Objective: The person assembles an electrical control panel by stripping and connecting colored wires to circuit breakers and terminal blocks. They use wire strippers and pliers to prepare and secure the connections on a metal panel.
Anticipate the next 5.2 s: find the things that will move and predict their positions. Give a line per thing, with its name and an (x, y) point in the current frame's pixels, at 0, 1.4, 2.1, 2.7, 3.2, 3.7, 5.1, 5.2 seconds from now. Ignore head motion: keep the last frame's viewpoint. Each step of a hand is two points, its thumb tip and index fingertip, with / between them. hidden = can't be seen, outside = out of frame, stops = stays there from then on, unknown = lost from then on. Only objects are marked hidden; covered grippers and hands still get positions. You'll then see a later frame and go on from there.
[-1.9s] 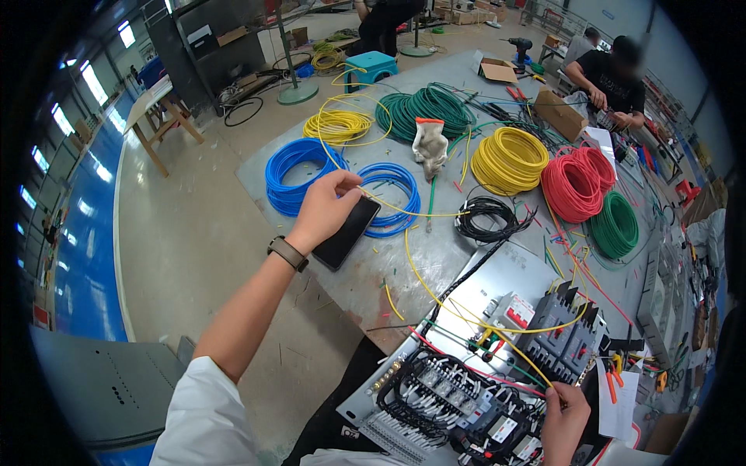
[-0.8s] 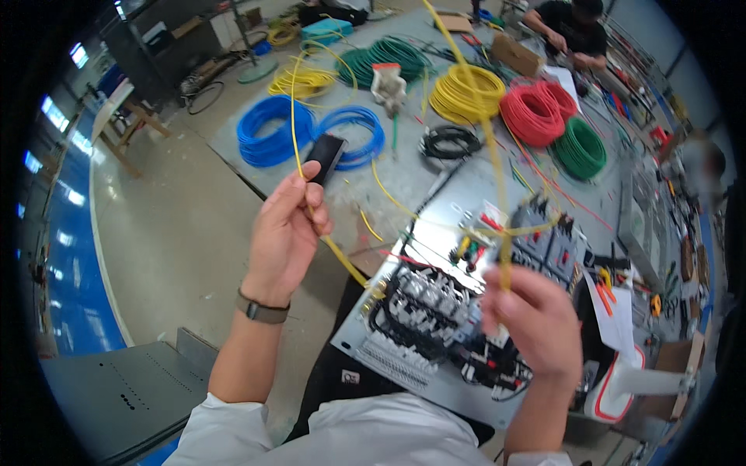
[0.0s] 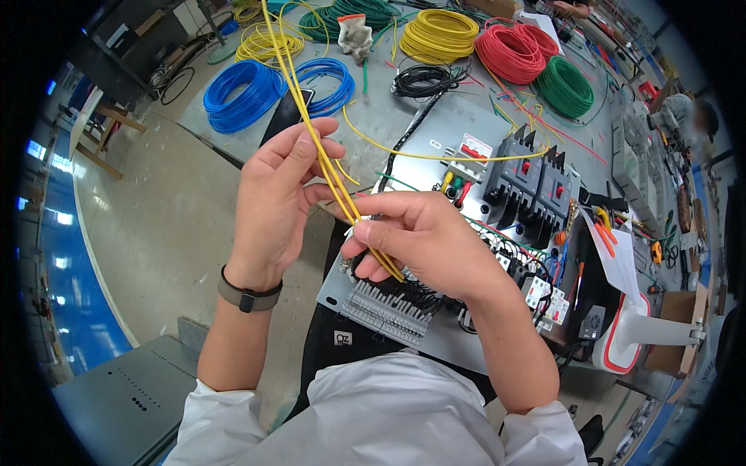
yellow wire strands: (332, 181) (300, 248) (277, 240) (300, 222) (289, 214) (278, 207) (268, 243) (269, 243)
orange-handled wire cutters: (603, 233) (603, 233) (601, 232) (609, 240) (636, 107) (313, 93) (581, 128) (592, 140)
left hand: (308, 132)/(331, 125) (270, 124)/(283, 116) (260, 131)/(277, 115) (274, 127)/(296, 117) (266, 129)/(281, 110) (260, 132)/(278, 112) (246, 152)/(265, 139) (248, 151)/(267, 139)
right hand: (362, 226)/(343, 221) (461, 296)/(453, 269) (610, 233)/(617, 221) (604, 243)/(609, 230) (648, 136)/(628, 114) (316, 103)/(323, 101) (569, 141)/(577, 127) (583, 155)/(592, 141)

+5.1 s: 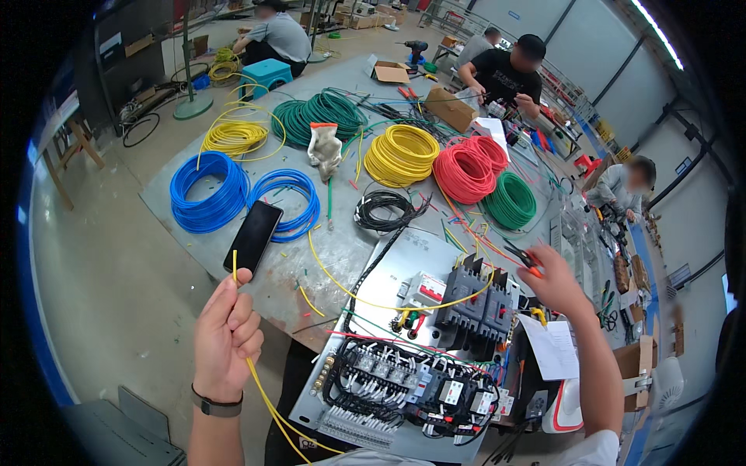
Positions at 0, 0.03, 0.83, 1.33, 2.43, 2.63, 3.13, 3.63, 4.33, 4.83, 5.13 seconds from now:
yellow wire strands: (255, 376) (257, 378) (280, 373) (273, 362) (262, 345) (261, 339) (317, 289) (343, 313) (351, 314) (337, 304) (327, 296)
orange-handled wire cutters: (528, 262) (537, 269) (539, 330) stops
green wire: hidden hidden hidden hidden (431, 96) (401, 100) (367, 244) (362, 306) (360, 314) (345, 304) (341, 296)
left hand: (228, 282)/(248, 273) (230, 282)/(250, 274) (256, 286)/(275, 282) (252, 295)/(265, 291) (243, 286)/(256, 283) (240, 271)/(256, 266) (298, 163)/(318, 156) (321, 162)/(336, 160) (305, 159)/(309, 160) (283, 156)/(290, 154) (266, 161)/(275, 160)
right hand: (516, 273)/(524, 257) (527, 281)/(535, 265) (553, 328)/(558, 317) (504, 106)/(505, 119) (472, 87)/(464, 94) (446, 104)/(438, 107) (394, 328)/(381, 337) (399, 373)/(378, 381) (405, 379)/(398, 396) (399, 379)/(398, 393) (395, 378)/(395, 390)

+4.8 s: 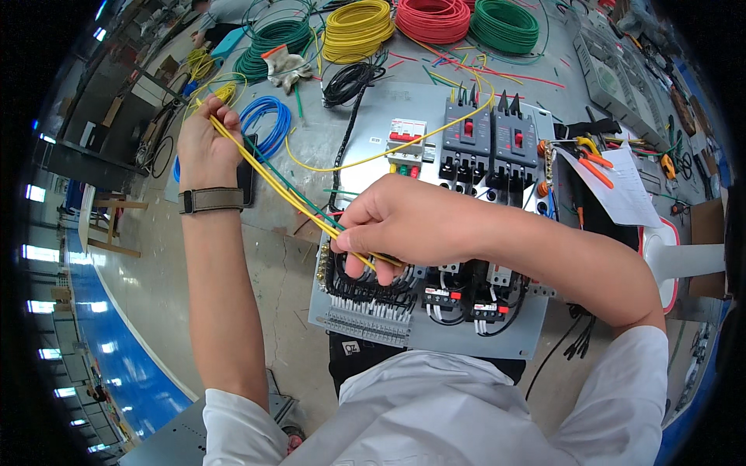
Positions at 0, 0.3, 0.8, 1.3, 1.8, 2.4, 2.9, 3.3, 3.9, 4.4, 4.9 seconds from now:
yellow wire strands: (277, 186) (270, 184) (275, 191) (258, 207) (239, 236) (230, 226) (220, 185) (221, 181) (222, 200) (284, 202) (359, 210)
orange-handled wire cutters: (590, 164) (590, 164) (590, 164) (590, 164) (588, 160) outside (240, 125) (236, 129) (257, 113) (559, 80) (603, 155)
green wire: (287, 184) (285, 178) (283, 188) (263, 216) (242, 239) (232, 224) (222, 183) (223, 180) (224, 200) hidden hidden
left hand: (207, 100)/(211, 95) (198, 113)/(207, 107) (210, 110)/(221, 101) (216, 109)/(225, 96) (212, 144)/(227, 136) (212, 158)/(226, 145) (213, 163)/(225, 150) (218, 163)/(230, 151) (216, 165)/(230, 156) (278, 213)/(291, 209) (348, 228)/(354, 212)
right hand: (343, 246)/(357, 266) (346, 246)/(359, 263) (344, 254)/(363, 278) (387, 265)/(384, 247) (602, 173)/(600, 160) outside (258, 134)/(278, 124) (253, 131)/(270, 123) (275, 124)/(294, 123) (549, 94)/(566, 97) (595, 113)/(599, 114)

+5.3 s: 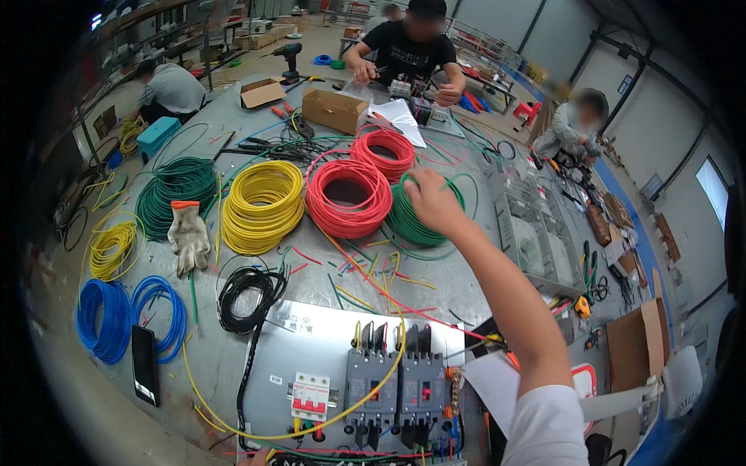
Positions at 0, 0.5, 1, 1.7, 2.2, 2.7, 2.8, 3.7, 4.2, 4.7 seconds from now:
yellow wire strands: (270, 456) hidden hidden (218, 402) (260, 367) (248, 357) (256, 360) (292, 439) (309, 434) (270, 406)
green wire: hidden hidden hidden (223, 403) (270, 368) (265, 361) (271, 363) (311, 435) (317, 432) (283, 414)
red wire: hidden (420, 160) (402, 130) (277, 228) (323, 359) (353, 388) (355, 395) (304, 411) (309, 422) (278, 401)
left hand: outside/(270, 452) outside/(271, 462) outside/(273, 453) (212, 314)/(233, 316) (250, 207)/(263, 209) (240, 197)/(249, 196) (247, 205)/(259, 204) (246, 256)/(265, 254) (258, 247)/(262, 251) (249, 258)/(262, 255)
right hand: (412, 183)/(415, 176) (413, 165)/(414, 163) (413, 155)/(406, 145) (312, 297)/(295, 272) (403, 452)/(374, 442) outside outside outside outside outside/(389, 438)

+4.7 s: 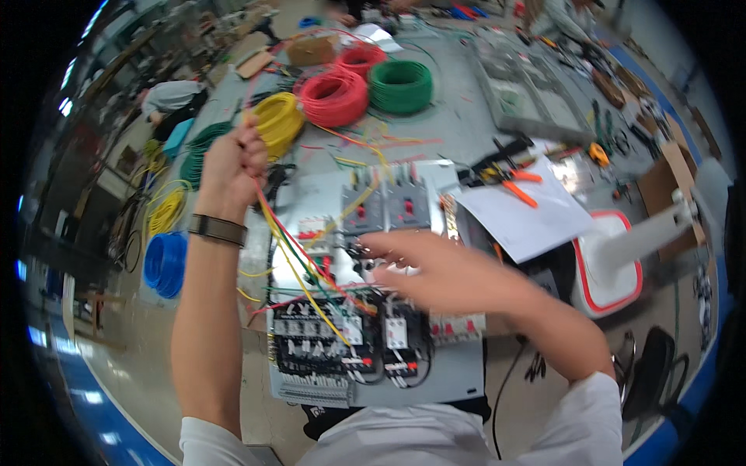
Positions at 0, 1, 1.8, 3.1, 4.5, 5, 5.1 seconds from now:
yellow wire strands: (280, 239) (238, 233) (253, 197) (214, 305) (358, 333) (336, 286) (366, 277)
orange-handled wire cutters: (514, 183) (479, 104) (292, 109) (529, 200) stops
green wire: (291, 246) hidden hidden (219, 295) (353, 338) (332, 290) (347, 287)
red wire: (286, 233) (226, 233) (242, 196) (200, 304) (369, 342) (333, 287) (347, 290)
left hand: (248, 122)/(254, 117) (238, 121)/(256, 127) (259, 128)/(276, 133) (114, 231)/(121, 211) (276, 328)/(290, 308) (265, 308)/(273, 302) (266, 314)/(273, 306)
right hand: (380, 265)/(372, 242) (481, 124)/(477, 122) (310, 128)/(323, 135) (275, 369)/(261, 322) (482, 348)/(473, 333) (437, 278)/(426, 265) (436, 277)/(425, 263)

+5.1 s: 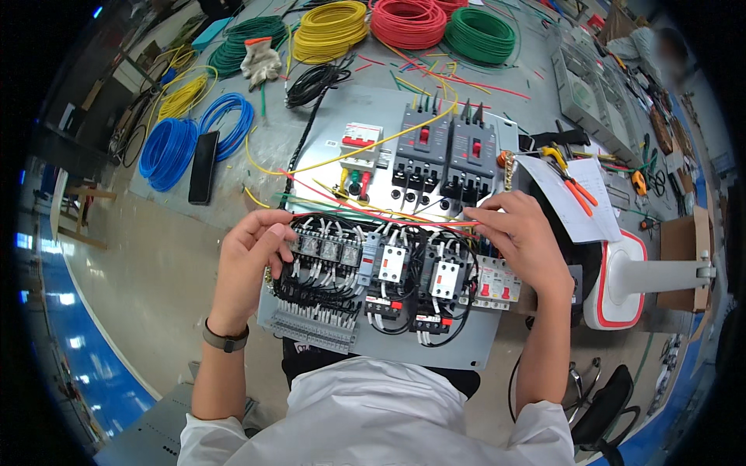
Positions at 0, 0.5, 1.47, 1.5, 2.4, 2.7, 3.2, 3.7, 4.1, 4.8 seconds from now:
red wire: (379, 218) (532, 59) (474, 280) (475, 282) (461, 308) (452, 297) (476, 308) (500, 313) (508, 317) (469, 371)
left hand: (277, 225)/(287, 218) (354, 302)/(352, 297) (409, 380)/(387, 366) (408, 384)/(385, 372) (333, 414)/(311, 403) (313, 395)/(291, 388) (362, 417)/(339, 414) (381, 429)/(352, 428) (392, 445)/(356, 447) (351, 462)/(333, 457)
right hand: (482, 230)/(474, 212) (555, 230)/(536, 230) (430, 330)/(432, 320) (430, 334)/(433, 323) (491, 273)/(491, 265) (526, 242)/(519, 236) (464, 320)/(466, 295) (517, 295)/(513, 285) (563, 244)/(552, 238) (583, 253)/(565, 247)

